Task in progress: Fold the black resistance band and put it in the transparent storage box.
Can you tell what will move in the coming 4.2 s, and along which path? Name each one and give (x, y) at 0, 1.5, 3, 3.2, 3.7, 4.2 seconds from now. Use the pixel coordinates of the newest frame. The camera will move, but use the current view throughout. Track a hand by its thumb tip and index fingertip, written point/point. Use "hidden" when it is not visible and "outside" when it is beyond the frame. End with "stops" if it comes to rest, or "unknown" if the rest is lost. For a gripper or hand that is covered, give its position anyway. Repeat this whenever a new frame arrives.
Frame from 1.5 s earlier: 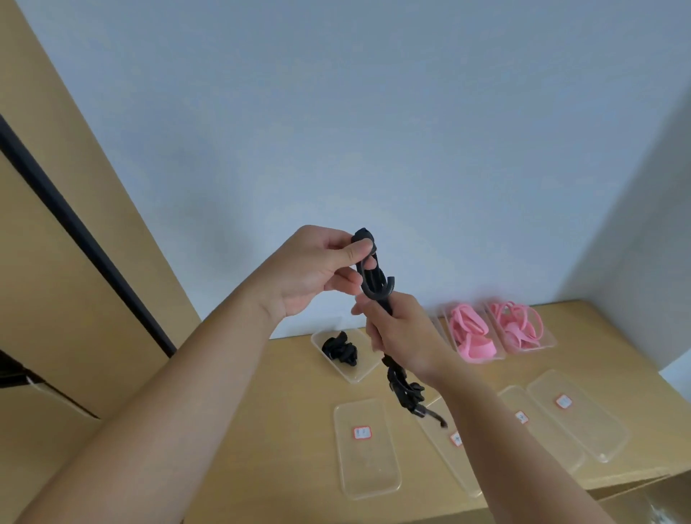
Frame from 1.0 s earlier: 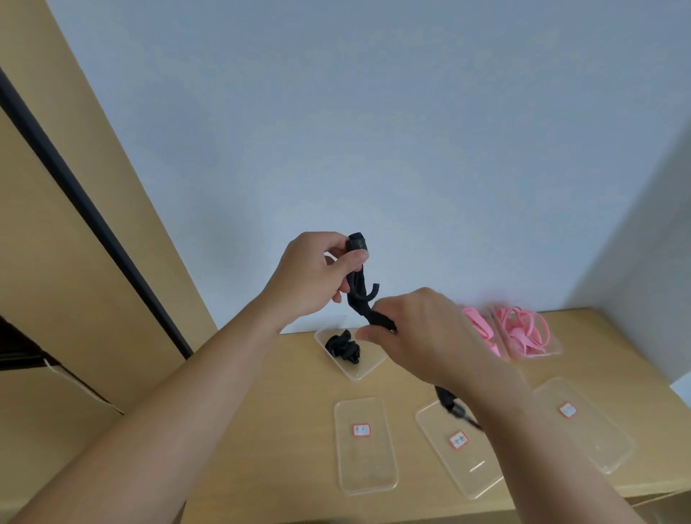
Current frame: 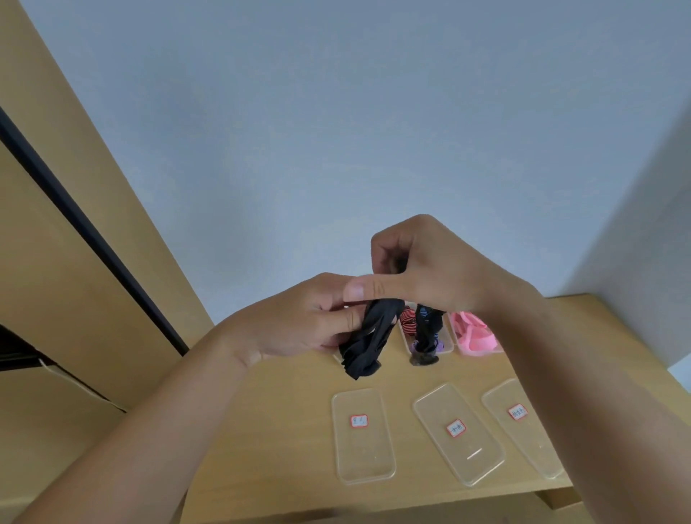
black resistance band with hooks: (378, 327) (348, 270) (342, 290) (343, 289) (359, 314) (361, 288)
left hand: (374, 313)/(385, 315) (339, 266)/(347, 263) (336, 283)/(340, 280) (344, 288)/(352, 282) (347, 300)/(359, 301) (360, 284)/(363, 277)
right hand: (346, 293)/(392, 286) (352, 297)/(372, 301) (339, 352)/(335, 337) (344, 300)/(352, 311) (365, 264)/(362, 286) (391, 259)/(375, 279)

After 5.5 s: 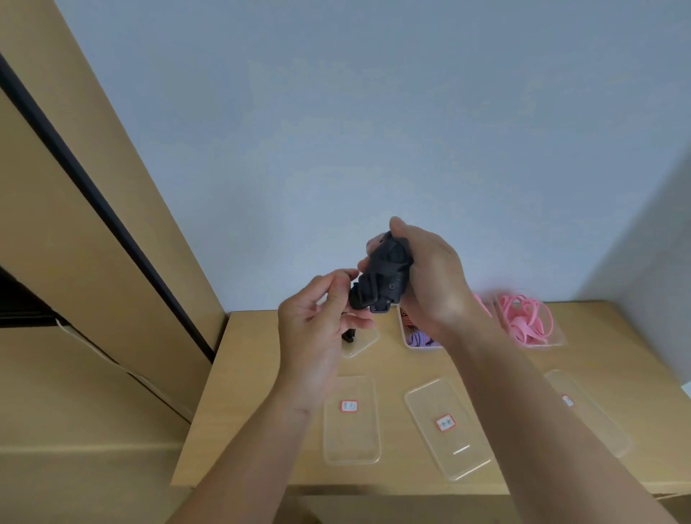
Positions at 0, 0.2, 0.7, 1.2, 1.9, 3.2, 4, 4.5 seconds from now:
black resistance band with hooks: (383, 274) (385, 286) (385, 299) (394, 318) (396, 358) (346, 334) stops
left hand: (344, 276)/(360, 279) (354, 274)/(367, 282) (339, 288)/(350, 286) (356, 302)/(377, 290) (380, 313)/(393, 318) (336, 324)/(341, 325) (342, 332)/(342, 326) (341, 335)/(338, 329)
right hand: (391, 219)/(371, 249) (392, 224)/(373, 264) (393, 259)/(402, 277) (407, 290)/(400, 267) (404, 334)/(391, 328) (352, 341)/(350, 337) (358, 337)/(359, 332) (356, 334)/(360, 341)

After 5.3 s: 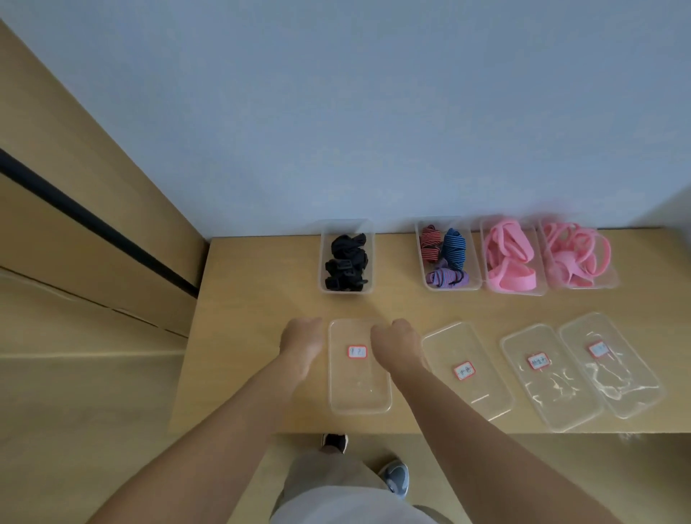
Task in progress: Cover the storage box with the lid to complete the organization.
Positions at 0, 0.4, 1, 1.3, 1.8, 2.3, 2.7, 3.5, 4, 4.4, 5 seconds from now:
clear labelled lid: (358, 366) (356, 365) (347, 261) (346, 257) (342, 268) stops
clear labelled lid: (469, 373) (469, 373) (469, 373) (469, 373) (469, 373) (469, 373) (469, 373) (453, 372) (445, 290) (435, 256) (428, 275)
clear box of striped and purple bands: (447, 256) (447, 256) (447, 256) (447, 256) (447, 256) (447, 256) (447, 256) (447, 256) (447, 256) (447, 256) (437, 271)
left hand: (316, 323)/(319, 332) (325, 368)/(334, 359) (321, 260)/(318, 244) (317, 252)/(319, 234) (328, 259)/(326, 233) (343, 255)/(335, 235) (347, 255)/(333, 239) (446, 401)/(454, 398) (428, 306)/(425, 298) (416, 262)/(419, 261) (424, 272)/(413, 241)
right hand: (383, 330)/(387, 334) (376, 352)/(381, 342) (352, 267)/(371, 246) (341, 263)/(364, 250) (342, 262)/(355, 248) (338, 260)/(344, 234) (341, 260)/(343, 237) (478, 368)/(489, 361) (494, 288)/(490, 267) (446, 269)/(461, 248) (439, 282)/(457, 259)

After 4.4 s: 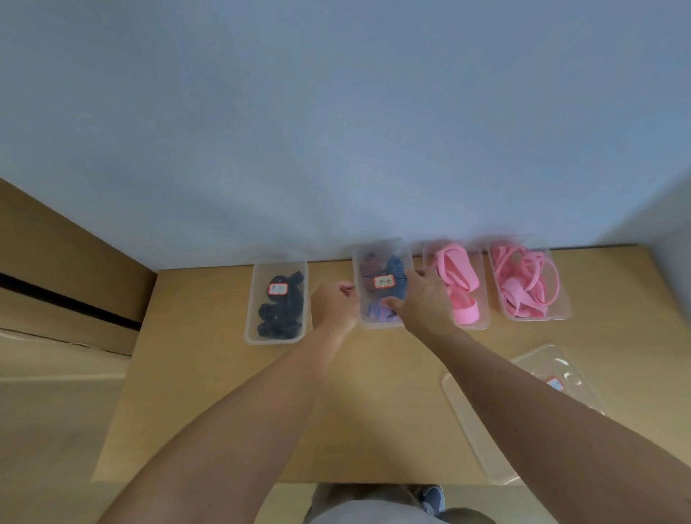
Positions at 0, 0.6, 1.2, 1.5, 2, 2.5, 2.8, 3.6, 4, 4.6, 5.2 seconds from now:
clear labelled lid: (383, 283) (374, 305) (370, 305) (363, 303) (363, 301) (368, 309) (368, 311) (370, 311) (374, 315) (369, 314) (371, 306)
clear box of striped and purple bands: (383, 287) (370, 305) (368, 305) (361, 303) (361, 300) (365, 308) (366, 311) (368, 312) (372, 317) (368, 316) (371, 309)
left hand: (355, 293)/(358, 292) (358, 305)/(349, 272) (363, 314)/(349, 269) (370, 344)/(347, 263) (370, 340)/(351, 263) (366, 353)/(345, 269) (364, 358)/(347, 275) (380, 352)/(343, 275) (343, 274)/(342, 279) (348, 284)/(342, 263) (365, 309)/(343, 275)
right hand: (383, 301)/(402, 277) (371, 317)/(395, 290) (364, 301)/(380, 281) (361, 293)/(369, 266) (354, 293)/(367, 267) (351, 298)/(366, 269) (352, 300)/(366, 270) (346, 305)/(352, 272) (350, 305)/(355, 277) (359, 293)/(365, 270) (369, 313)/(376, 289)

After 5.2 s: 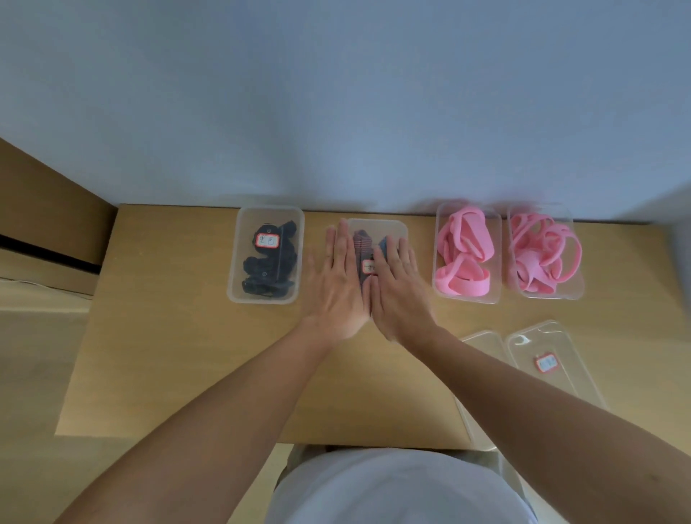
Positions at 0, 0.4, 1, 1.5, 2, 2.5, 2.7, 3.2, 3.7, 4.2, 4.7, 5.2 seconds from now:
clear labelled lid: (485, 351) (485, 351) (485, 351) (459, 370) (453, 308) (456, 242) (452, 245) (448, 267) (448, 280) stops
clear box of flat pink bands: (466, 252) (466, 252) (466, 252) (466, 252) (466, 252) (466, 252) (464, 252) (460, 270) (460, 284) stops
left hand: (367, 273)/(345, 231) (376, 282)/(363, 234) (407, 338)/(407, 345) (472, 417)/(470, 409) (459, 350)/(454, 339) (446, 249)/(456, 261) (445, 238)/(445, 224) (438, 243)/(439, 232) (466, 256)/(444, 224) (440, 293)/(445, 297) (444, 295)/(437, 295) (444, 301)/(439, 261)
right hand: (372, 277)/(380, 250) (357, 282)/(373, 243) (516, 325)/(500, 346) (527, 402)/(521, 401) (538, 339)/(534, 317) (476, 241)/(497, 246) (461, 240)/(502, 211) (451, 267)/(483, 240) (451, 279)/(475, 249) (448, 273)/(462, 236) (445, 275)/(446, 238) (452, 270)/(445, 237)

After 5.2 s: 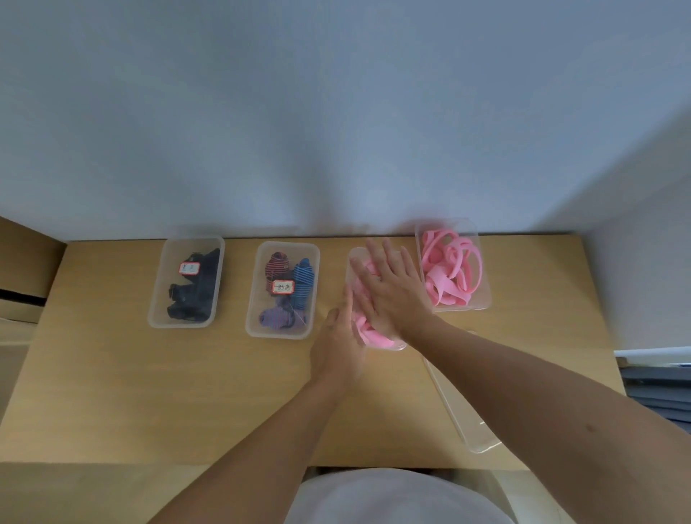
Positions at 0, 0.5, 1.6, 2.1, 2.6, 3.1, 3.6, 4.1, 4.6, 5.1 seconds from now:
clear labelled lid: (376, 298) (378, 295) (375, 286) (361, 274) stops
clear labelled lid: (464, 408) (464, 408) (464, 408) (483, 397) (498, 392) (483, 276) (462, 265) (468, 264) (464, 261) (460, 268)
clear box of flat pink bands: (375, 303) (377, 299) (374, 291) (363, 278) (357, 280) stops
left hand: (352, 318)/(346, 280) (358, 321)/(343, 279) (362, 344)/(366, 246) (385, 330)/(379, 306) (465, 407)/(467, 401) (443, 283)/(432, 261) (426, 254)/(421, 223) (422, 250)/(439, 256) (423, 240)/(434, 256) (419, 237)/(416, 226)
right hand: (355, 287)/(356, 257) (360, 313)/(381, 273) (366, 329)/(377, 298) (505, 376)/(516, 360) (515, 368)/(507, 360) (492, 259)/(501, 241) (466, 239)/(469, 222) (466, 234)/(481, 224) (456, 233)/(476, 219) (448, 242)/(465, 229)

